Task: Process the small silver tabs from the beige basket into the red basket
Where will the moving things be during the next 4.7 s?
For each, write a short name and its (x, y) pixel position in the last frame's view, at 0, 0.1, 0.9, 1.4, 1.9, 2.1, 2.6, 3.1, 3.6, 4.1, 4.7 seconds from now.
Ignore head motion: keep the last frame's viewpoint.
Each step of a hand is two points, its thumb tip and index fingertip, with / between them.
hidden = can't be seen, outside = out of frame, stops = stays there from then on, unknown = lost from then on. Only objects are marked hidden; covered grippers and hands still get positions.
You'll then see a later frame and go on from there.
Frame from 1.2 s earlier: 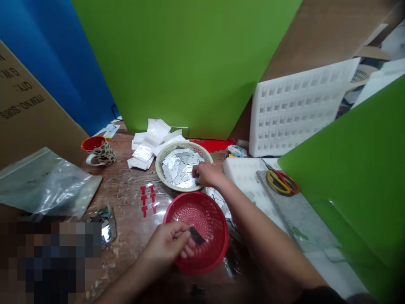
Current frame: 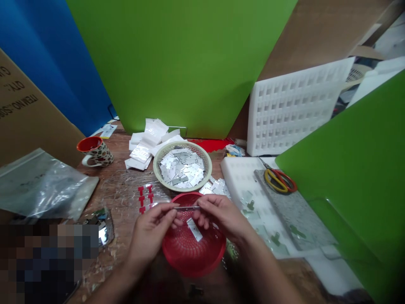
small silver tab: (187, 208) (189, 214) (199, 226) stops
handful of silver tabs: hidden hidden hidden hidden (189, 176) (190, 172) (172, 210) (163, 221) (160, 219) (162, 220) (157, 219)
small silver tab: hidden hidden hidden hidden hidden hidden hidden hidden hidden (168, 211) (198, 219)
left hand: (176, 211)/(177, 207) (174, 217)/(179, 210) (155, 212)/(158, 201) (150, 216)/(154, 207) (156, 217)/(160, 207) (158, 209)/(160, 205) (168, 193)/(174, 181) (152, 202)/(168, 191) (147, 203)/(166, 192) (145, 201)/(165, 192) (140, 203)/(159, 191)
right hand: (198, 200)/(196, 209) (197, 207)/(196, 205) (200, 174)/(195, 169) (198, 181)/(191, 169) (197, 184)/(194, 179) (195, 174)/(197, 168) (170, 203)/(173, 202) (174, 231)/(171, 216) (169, 228)/(165, 218) (183, 210)/(178, 219) (205, 213)/(203, 213)

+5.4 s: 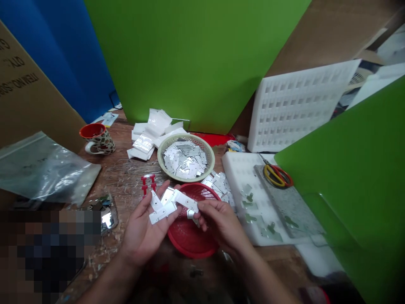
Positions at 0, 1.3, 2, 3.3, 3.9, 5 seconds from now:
small silver tab: (163, 213) (175, 222) hidden hidden hidden hidden
small silver tab: hidden hidden (178, 209) (190, 209) hidden hidden
left hand: (155, 193)/(165, 182) (158, 193)/(170, 183) (165, 196)/(170, 183) (168, 196)/(180, 189) (162, 190)/(179, 187) (186, 206)/(185, 203)
right hand: (197, 202)/(195, 210) (192, 221)/(186, 217) (184, 198)/(184, 199) (205, 209)/(198, 208) (211, 202)/(208, 200) (204, 213)/(202, 200)

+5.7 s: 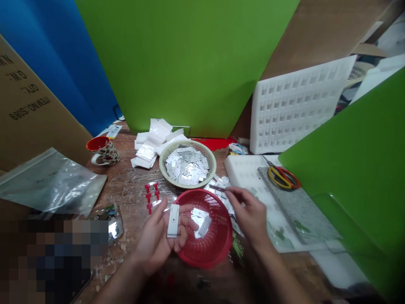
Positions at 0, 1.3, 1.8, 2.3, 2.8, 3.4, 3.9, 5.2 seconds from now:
handful of silver tabs: hidden hidden (180, 165) (181, 185) (182, 215) (180, 219) (178, 220) (168, 218)
small silver tab: hidden hidden hidden hidden hidden hidden (192, 200) (195, 215)
left hand: (174, 201)/(192, 207) (203, 236)/(205, 222) (201, 244)/(203, 231) (186, 213)/(192, 210) (180, 201)/(185, 190) (177, 207)/(183, 195) (177, 210)/(178, 195) (171, 212)/(174, 194)
right hand: (228, 193)/(225, 190) (186, 168)/(192, 164) (177, 172)/(181, 168) unknown

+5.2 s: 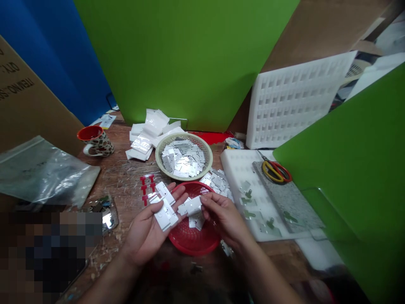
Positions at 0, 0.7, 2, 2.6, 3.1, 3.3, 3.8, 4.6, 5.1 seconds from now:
handful of silver tabs: (164, 209) (168, 210) (173, 217) (176, 221) (179, 233) (177, 223) (178, 221) (174, 227) (169, 219)
small silver tab: (166, 193) (169, 196) (174, 202) (179, 206) (201, 201) (220, 175) hidden hidden hidden
small silver tab: hidden hidden hidden hidden hidden hidden hidden (189, 201) (203, 203)
left hand: (167, 203)/(170, 185) (170, 201)/(177, 188) (175, 206)/(179, 197) (176, 201)/(189, 200) (181, 208)/(197, 212) (175, 201)/(192, 201) (171, 193)/(192, 191) (178, 203)/(184, 204) (167, 194)/(185, 197)
right hand: (201, 197)/(203, 204) (206, 215)/(204, 210) (204, 199)/(207, 197) (198, 199)/(197, 194) (202, 187)/(202, 191) (226, 168)/(225, 172) (175, 244)/(167, 201) (200, 189)/(198, 201) (209, 194)/(206, 194)

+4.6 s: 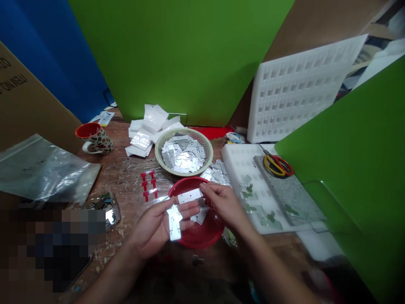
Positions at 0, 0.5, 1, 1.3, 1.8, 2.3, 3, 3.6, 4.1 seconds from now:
handful of silver tabs: (174, 222) (170, 214) (177, 224) (175, 227) (173, 223) (166, 211) (183, 199) (226, 171) (227, 172)
small silver tab: (190, 196) (203, 199) hidden hidden hidden hidden hidden hidden hidden
small silver tab: hidden (169, 206) (177, 215) (182, 197) (191, 195) hidden hidden hidden hidden
left hand: (178, 199)/(185, 199) (168, 190)/(185, 193) (175, 194)/(194, 194) (174, 193)/(194, 199) (175, 196)/(187, 196) (165, 191)/(176, 183) (174, 200)/(181, 193) (170, 200)/(180, 194) (168, 202)/(178, 196)
right hand: (200, 184)/(199, 196) (209, 189)/(207, 189) (187, 228)/(171, 211) (194, 197)/(187, 194) (202, 190)/(197, 188) (203, 202)/(195, 194) (195, 193)/(195, 205) (233, 165)/(230, 167) (166, 158)/(174, 158)

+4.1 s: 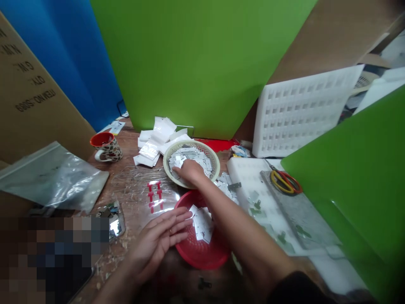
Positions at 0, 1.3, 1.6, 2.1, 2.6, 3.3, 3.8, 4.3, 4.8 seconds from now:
small silver tab: hidden hidden hidden hidden hidden (190, 215) (197, 214) (228, 187) hidden
left hand: (177, 215)/(187, 209) (185, 207)/(187, 197) (186, 208)/(186, 196) (186, 214)/(184, 196) (188, 214)/(182, 196) (185, 211)/(179, 193) (189, 211)/(183, 193) stops
right hand: (174, 168)/(181, 169) (200, 210)/(196, 213) (189, 231)/(194, 226) (213, 222)/(203, 219) (209, 213)/(207, 207) (199, 226)/(198, 221) (205, 223)/(202, 215) (234, 196)/(234, 192) (203, 216)/(205, 219)

